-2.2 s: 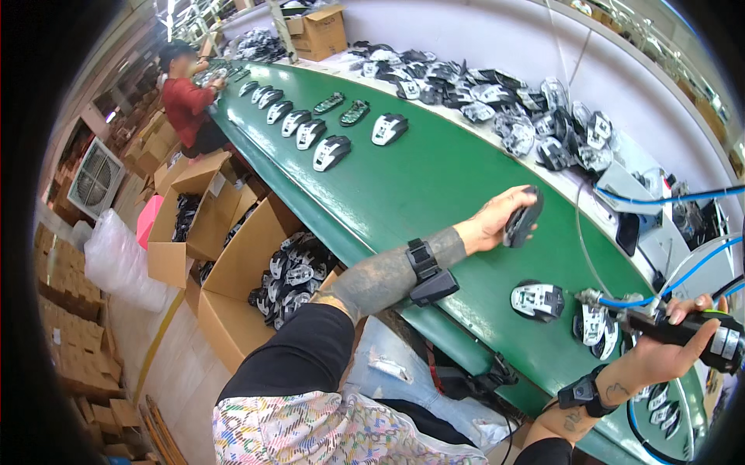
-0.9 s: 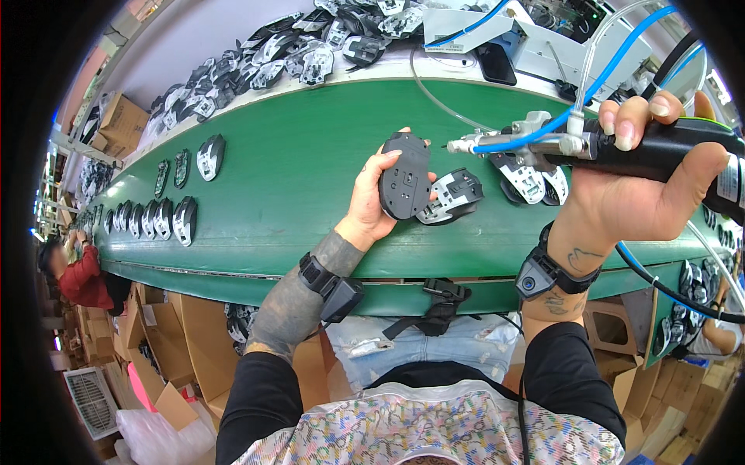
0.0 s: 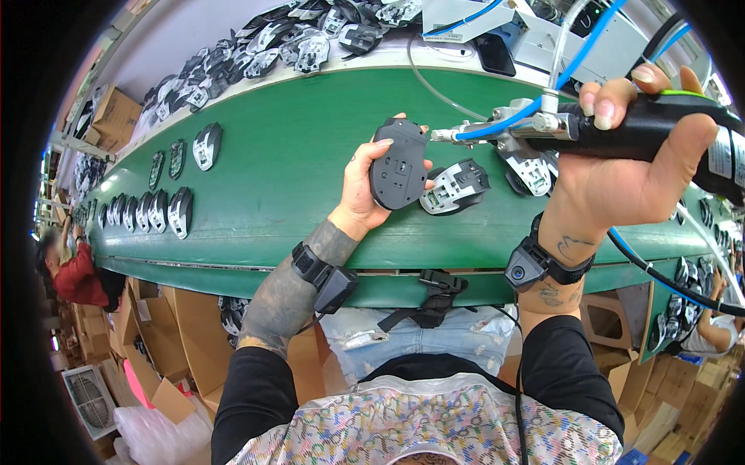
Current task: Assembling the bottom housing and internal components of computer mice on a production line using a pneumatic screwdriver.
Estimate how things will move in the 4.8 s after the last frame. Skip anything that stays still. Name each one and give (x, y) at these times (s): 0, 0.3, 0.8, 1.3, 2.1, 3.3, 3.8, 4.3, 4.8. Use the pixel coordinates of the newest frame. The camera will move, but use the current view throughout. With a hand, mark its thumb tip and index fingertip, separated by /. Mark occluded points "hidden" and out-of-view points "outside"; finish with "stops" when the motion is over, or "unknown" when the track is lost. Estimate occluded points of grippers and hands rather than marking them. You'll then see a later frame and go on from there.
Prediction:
black pneumatic screwdriver: (629, 128) (627, 127) (633, 130) (594, 131) (630, 140) (619, 109) stops
black and white computer mouse: (398, 164) (403, 168) (380, 150) (379, 148) (378, 152) (406, 181) stops
black and white computer mouse: (179, 212) (179, 212) (179, 212) (179, 212) (179, 212) (195, 198) (190, 144) (171, 161) (171, 161)
black and white computer mouse: (158, 210) (158, 210) (158, 210) (158, 210) (158, 210) (158, 210) (158, 210) (157, 179) (159, 155)
left hand: (384, 141)/(407, 119) (388, 145)/(414, 122) (370, 127)/(386, 111) (365, 124)/(383, 106) (367, 127)/(383, 121) (213, 200)/(185, 196) (204, 143)/(183, 145) (177, 172)/(157, 177) (176, 145)/(157, 140)
right hand: (715, 166)/(677, 77) (707, 179)/(680, 90) (721, 163)/(673, 64) (705, 165)/(640, 41) (730, 187)/(684, 64) (678, 95)/(630, 28) (667, 92)/(623, 27) (667, 90)/(632, 37) (658, 88)/(630, 38)

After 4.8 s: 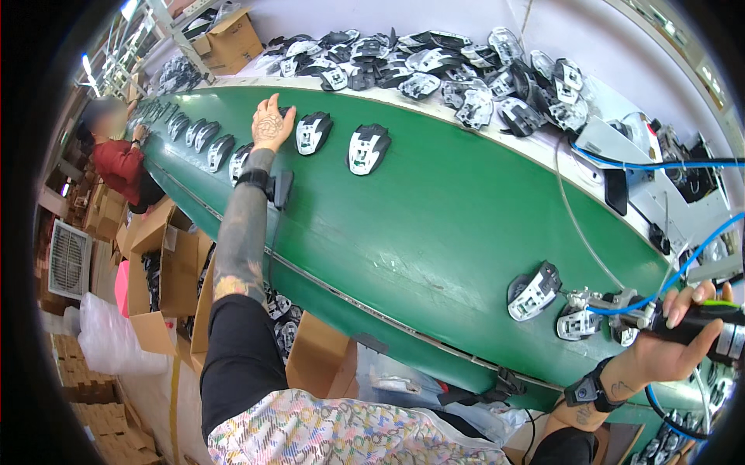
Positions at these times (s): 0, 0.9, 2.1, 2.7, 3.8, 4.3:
black pneumatic screwdriver: (693, 325) (686, 335) (693, 332) (694, 331) (682, 336) (696, 341)
black and white computer mouse: (283, 117) (533, 263) (535, 280) (529, 269) (513, 239) (507, 237)
left hand: (297, 115)/(280, 97) (532, 238)/(544, 225) (544, 266)/(559, 247) (534, 252)/(553, 234) (519, 222)/(533, 205) (518, 219)/(523, 211)
right hand: (716, 325)/(721, 279) (719, 352)/(730, 308) (725, 360)/(735, 309) (729, 354)/(734, 303) (719, 360)/(725, 293) (722, 378)/(736, 315)

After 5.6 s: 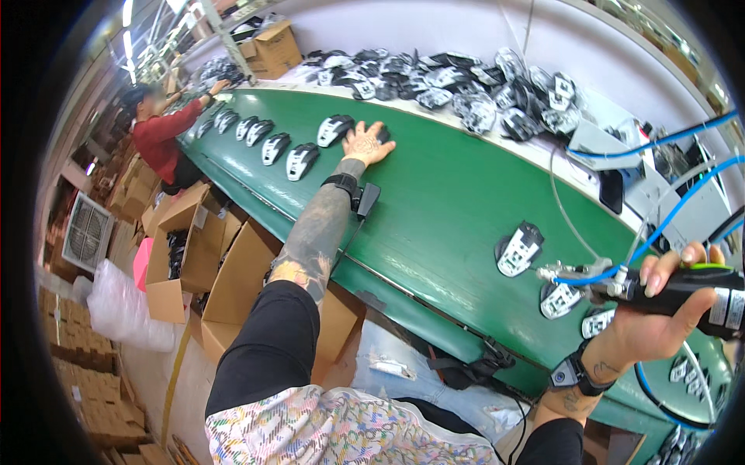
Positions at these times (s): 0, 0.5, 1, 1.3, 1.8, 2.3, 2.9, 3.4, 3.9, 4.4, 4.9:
black pneumatic screwdriver: (673, 291) (681, 290) (682, 284) (680, 289) (678, 279) (680, 280) (663, 276) (659, 279) (656, 274) (662, 282) (648, 272)
black and white computer mouse: (377, 136) (491, 183) (538, 259) (535, 262) (523, 243) (526, 249) (503, 220) (505, 224) (507, 229) stops
left hand: (393, 146)/(378, 123) (482, 162)/(500, 161) (521, 237)/(540, 240) (522, 242)/(540, 233) (508, 218)/(524, 212) (512, 226)/(532, 216) (494, 197)/(512, 198) unknown
right hand: (712, 302)/(707, 238) (723, 305)/(722, 252) (722, 321)/(721, 263) (715, 340)/(721, 276) (724, 306)/(721, 251) (723, 307)/(720, 250) (716, 315)/(703, 245) (714, 321)/(709, 241) (710, 308)/(701, 227) (717, 326)/(713, 242) (707, 310)/(695, 227)

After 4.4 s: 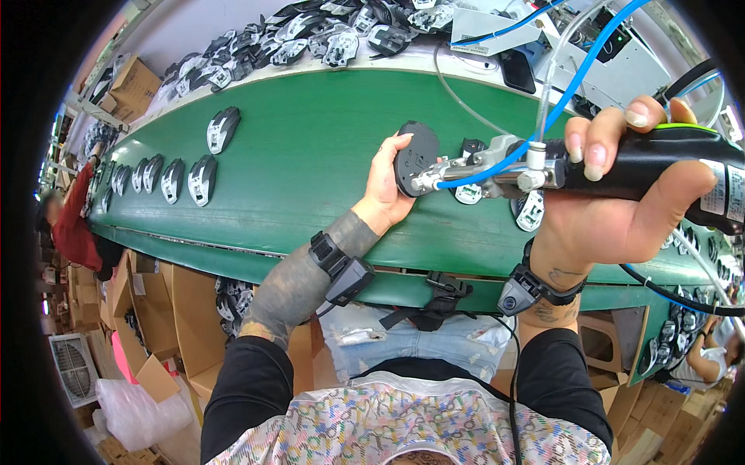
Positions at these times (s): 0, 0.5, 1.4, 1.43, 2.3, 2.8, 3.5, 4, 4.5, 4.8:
black pneumatic screwdriver: (617, 163) (593, 154) (622, 96) (622, 93) (641, 148) (636, 142) (617, 150) (648, 152) (658, 160) (625, 152)
black and white computer mouse: (222, 129) (222, 129) (283, 122) (287, 124) (427, 171) (425, 173) (412, 162) (425, 165) (391, 137) (398, 140)
black and white computer mouse: (416, 158) (409, 158) (457, 155) stops
left hand: (405, 134)/(421, 131) (397, 138)/(417, 131) (289, 110)/(291, 106) (294, 107)/(302, 104) (416, 146)/(444, 141) (422, 151)/(447, 133) (419, 145)/(427, 121) (415, 149)/(438, 125) (384, 120)/(387, 100) (388, 122)/(399, 98)
right hand: (711, 213)/(677, 102) (694, 195)/(645, 84) (585, 74)/(590, 63) (591, 79)/(595, 67) (711, 171)/(685, 102) (710, 170)/(682, 100) (696, 151)/(671, 117) (723, 189)/(700, 113) (731, 214)/(705, 117) (717, 194)/(677, 86)

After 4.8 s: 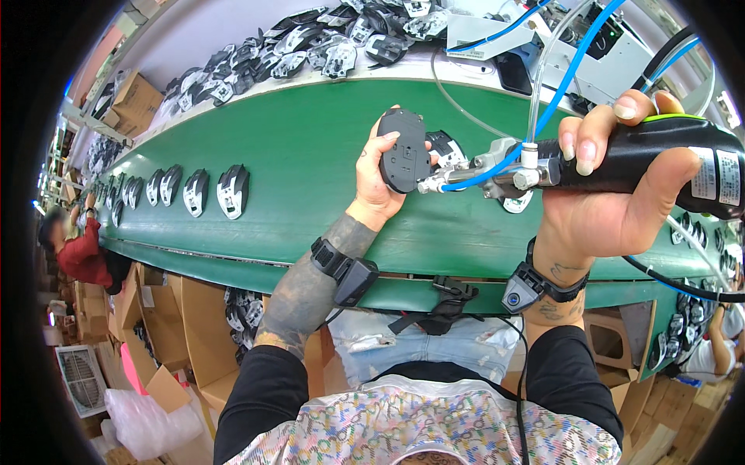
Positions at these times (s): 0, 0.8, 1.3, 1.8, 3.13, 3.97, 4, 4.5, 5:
black pneumatic screwdriver: (611, 160) (644, 170) (619, 160) (609, 142) (644, 160) hidden hidden hidden hidden
black and white computer mouse: (402, 151) (401, 150) (421, 159) (405, 133) (418, 146) stops
left hand: (391, 134)/(400, 110) (396, 131)/(398, 122) (411, 139)/(421, 122) (424, 142)/(412, 109) (311, 313)/(362, 291) (379, 359)/(376, 340) (382, 361)/(381, 342) (267, 370)/(264, 361) outside
right hand: (701, 195)/(661, 93) (702, 238)/(713, 117) (709, 204)/(672, 98) (638, 100)/(624, 72) (603, 139)/(605, 118) (589, 223)/(629, 199) (590, 225)/(631, 201) (574, 253)/(581, 247) (558, 219)/(559, 215)

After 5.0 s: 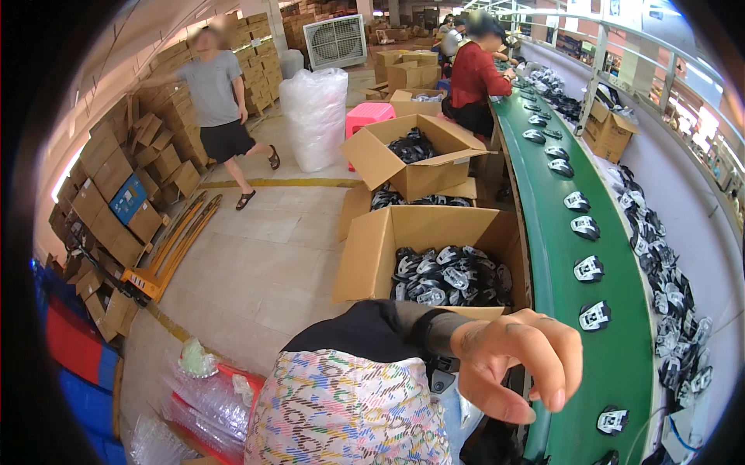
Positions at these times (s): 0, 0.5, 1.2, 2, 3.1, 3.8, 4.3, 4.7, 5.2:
left hand: (523, 419)/(547, 406) outside outside (610, 328)/(605, 321) (612, 310)/(612, 303) (610, 316)/(608, 310) (609, 327)/(608, 322) (609, 327)/(607, 325) (610, 336)/(607, 333)

